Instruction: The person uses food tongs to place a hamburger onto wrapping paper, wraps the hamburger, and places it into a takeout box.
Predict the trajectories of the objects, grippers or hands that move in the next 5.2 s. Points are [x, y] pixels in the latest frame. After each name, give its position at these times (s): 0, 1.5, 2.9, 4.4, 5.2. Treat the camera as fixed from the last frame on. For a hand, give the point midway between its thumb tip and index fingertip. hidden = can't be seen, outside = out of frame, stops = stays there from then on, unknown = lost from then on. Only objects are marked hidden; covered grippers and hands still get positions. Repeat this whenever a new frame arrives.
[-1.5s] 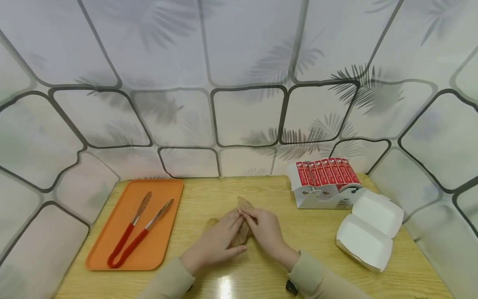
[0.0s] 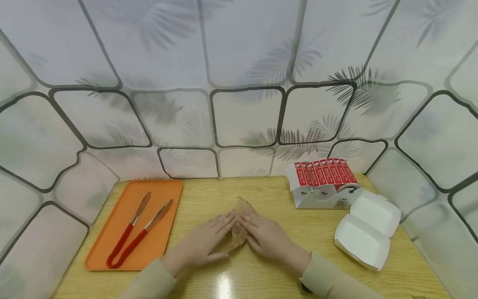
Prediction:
left hand: [233, 237] [216, 228] [245, 207] stops
right hand: [241, 227] [243, 229] [249, 230] [253, 233] [256, 233]

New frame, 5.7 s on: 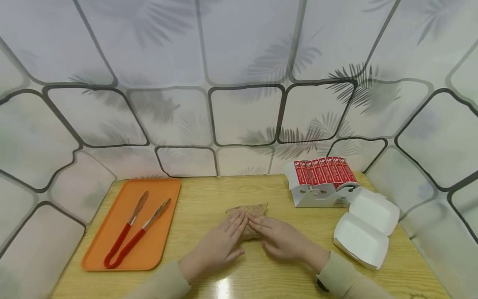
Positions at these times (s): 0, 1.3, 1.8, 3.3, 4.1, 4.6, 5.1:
red sticker label: [300, 173] [300, 173] [300, 173] [300, 173] [301, 168] [300, 173] [303, 163]
right hand: [256, 232] [263, 212] [281, 176] [299, 161] [301, 161] [298, 163] [302, 161]

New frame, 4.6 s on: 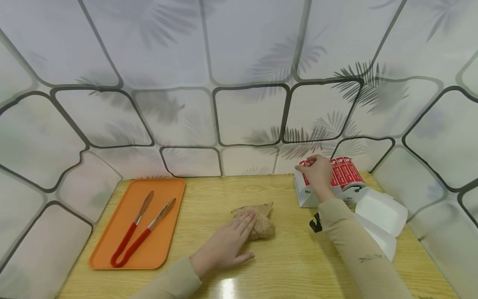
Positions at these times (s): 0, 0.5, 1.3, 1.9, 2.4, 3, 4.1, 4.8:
red sticker label: [305, 173] [308, 163] [306, 170] [281, 167] [262, 191] [249, 205] [243, 210] [245, 209]
right hand: [302, 163] [306, 161] [306, 157] [280, 164] [257, 185] [241, 200] [240, 205] [249, 201]

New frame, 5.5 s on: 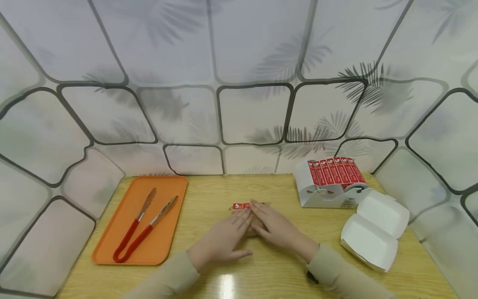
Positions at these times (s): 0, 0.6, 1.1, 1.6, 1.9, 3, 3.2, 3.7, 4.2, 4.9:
left hand: [253, 231] [246, 215] stops
right hand: [251, 214] [248, 216] [248, 215] [249, 214] [250, 214] [346, 206] [361, 207] [401, 224] [398, 238] [393, 244]

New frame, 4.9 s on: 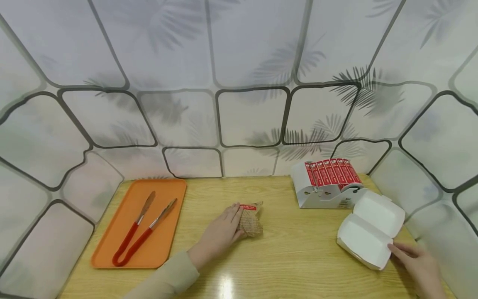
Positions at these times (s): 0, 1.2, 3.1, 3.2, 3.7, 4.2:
white clamshell takeout box: [371, 228] hidden [286, 214] [285, 215] [279, 222] [279, 219]

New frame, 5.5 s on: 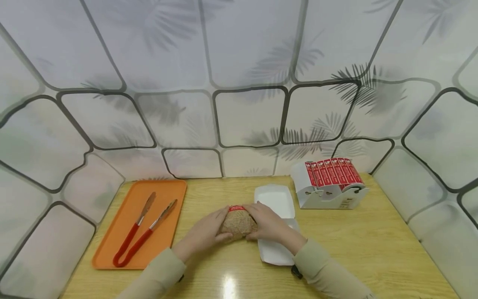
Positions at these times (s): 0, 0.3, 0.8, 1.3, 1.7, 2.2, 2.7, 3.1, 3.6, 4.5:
hamburger wrapped in brown paper: [238, 222] [237, 221] [240, 216] [264, 221] [277, 228] [277, 238] [274, 240] [271, 240] [271, 240] [266, 234]
red sticker label: [237, 208] [236, 208] [240, 202] [264, 205] [277, 213] [276, 221] [272, 223] [271, 223] [271, 224] [266, 218]
white clamshell takeout box: [278, 219] [278, 219] [278, 219] [278, 219] [278, 219] [278, 219] [269, 219] [269, 219] [269, 219] [265, 215]
left hand: [231, 220] [230, 220] [233, 215] [256, 219] [270, 226] [269, 233] [265, 236] [258, 234] [260, 236] [254, 230]
right hand: [243, 221] [242, 220] [246, 215] [270, 219] [283, 228] [281, 238] [281, 237] [280, 238] [278, 235] [272, 230]

